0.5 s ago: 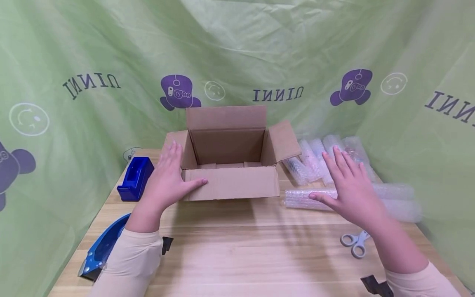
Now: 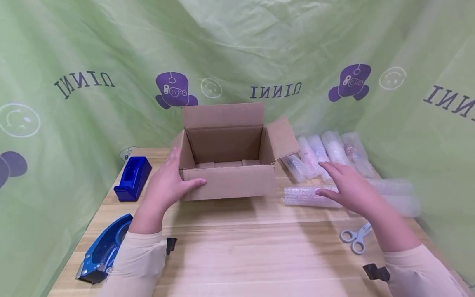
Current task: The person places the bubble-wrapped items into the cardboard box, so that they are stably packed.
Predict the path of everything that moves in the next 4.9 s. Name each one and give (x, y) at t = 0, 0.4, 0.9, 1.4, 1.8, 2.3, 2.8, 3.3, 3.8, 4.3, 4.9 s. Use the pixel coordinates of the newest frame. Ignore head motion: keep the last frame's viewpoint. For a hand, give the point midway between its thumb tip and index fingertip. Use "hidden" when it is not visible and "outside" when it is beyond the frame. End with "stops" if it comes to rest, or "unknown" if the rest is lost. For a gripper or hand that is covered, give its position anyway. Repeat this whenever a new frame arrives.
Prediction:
bubble-wrapped slim roll: (313, 197) (313, 197) (313, 197) (320, 174) (334, 136) (296, 109) (253, 106) (228, 125) (225, 140) (222, 145) (226, 162)
right hand: (319, 177) (316, 188) (318, 194) (329, 174) (348, 133) (308, 104) (265, 101) (236, 120) (232, 136) (228, 139) (235, 131)

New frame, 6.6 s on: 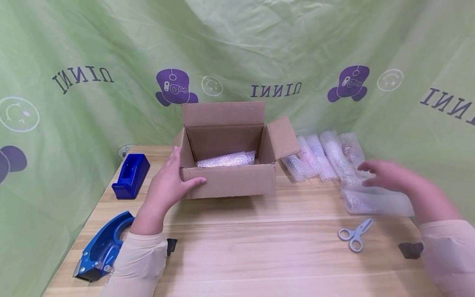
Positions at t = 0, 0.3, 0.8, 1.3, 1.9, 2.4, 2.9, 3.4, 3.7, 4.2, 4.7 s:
bubble-wrapped wide white roll: (380, 204) (380, 204) (381, 204) (378, 206) (363, 178) (336, 141) (307, 124) (266, 123) (245, 129) (229, 147) (228, 155)
right hand: (361, 177) (371, 193) (375, 202) (374, 204) (364, 173) (344, 138) (314, 118) (267, 118) (245, 125) (223, 142) (221, 153)

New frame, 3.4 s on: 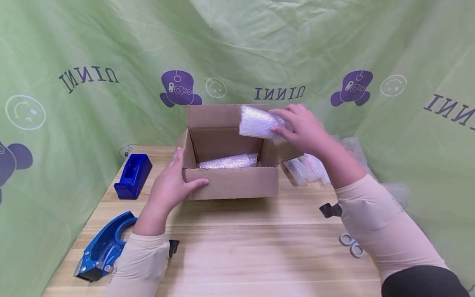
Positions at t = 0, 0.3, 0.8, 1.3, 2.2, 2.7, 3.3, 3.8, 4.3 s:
bubble-wrapped wide white roll: (271, 125) (250, 131) (233, 149) (232, 157) hidden hidden hidden hidden hidden
bubble-wrapped whitish roll: (396, 194) (396, 194) (396, 194) (396, 194) (396, 194) (396, 194) (396, 194) (396, 194) (381, 195)
right hand: (271, 120) (249, 127) (227, 144) (225, 155) (270, 131) (314, 124) (354, 164) (374, 186) (378, 191)

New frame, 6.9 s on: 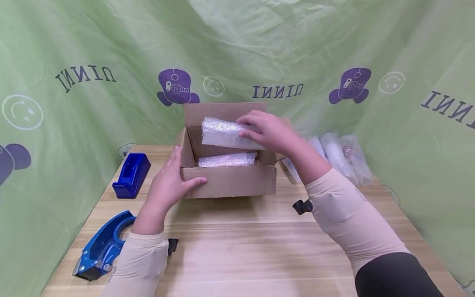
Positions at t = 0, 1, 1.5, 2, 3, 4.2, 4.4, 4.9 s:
bubble-wrapped red and grey item: (291, 171) (291, 171) (291, 171) (291, 171) (296, 168) (303, 163) (312, 156) (321, 137)
right hand: (238, 129) (227, 150) (254, 123) (313, 101) (295, 157) (309, 157) (316, 153) (332, 135)

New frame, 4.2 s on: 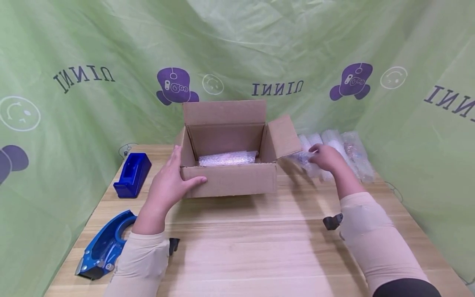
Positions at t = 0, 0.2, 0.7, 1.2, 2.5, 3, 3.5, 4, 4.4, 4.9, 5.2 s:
bubble-wrapped red and grey item: (304, 161) (312, 154) (322, 134) (314, 114) (238, 128) (231, 137) (233, 159) stops
right hand: (310, 155) (317, 151) (333, 132) (330, 111) (253, 123) (245, 130) (248, 129) (283, 107) (308, 120) (308, 150) (306, 159)

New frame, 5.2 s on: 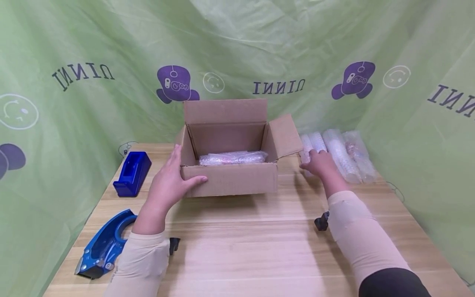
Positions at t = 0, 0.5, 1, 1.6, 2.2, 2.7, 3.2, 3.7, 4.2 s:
bubble-wrapped pink item: (308, 153) (307, 155) (310, 152) (319, 126) (293, 103) (244, 126) (232, 152) (235, 157) (236, 156)
right hand: (308, 159) (312, 162) (314, 155) (325, 129) (306, 111) (263, 129) (250, 148) (249, 151) (282, 112)

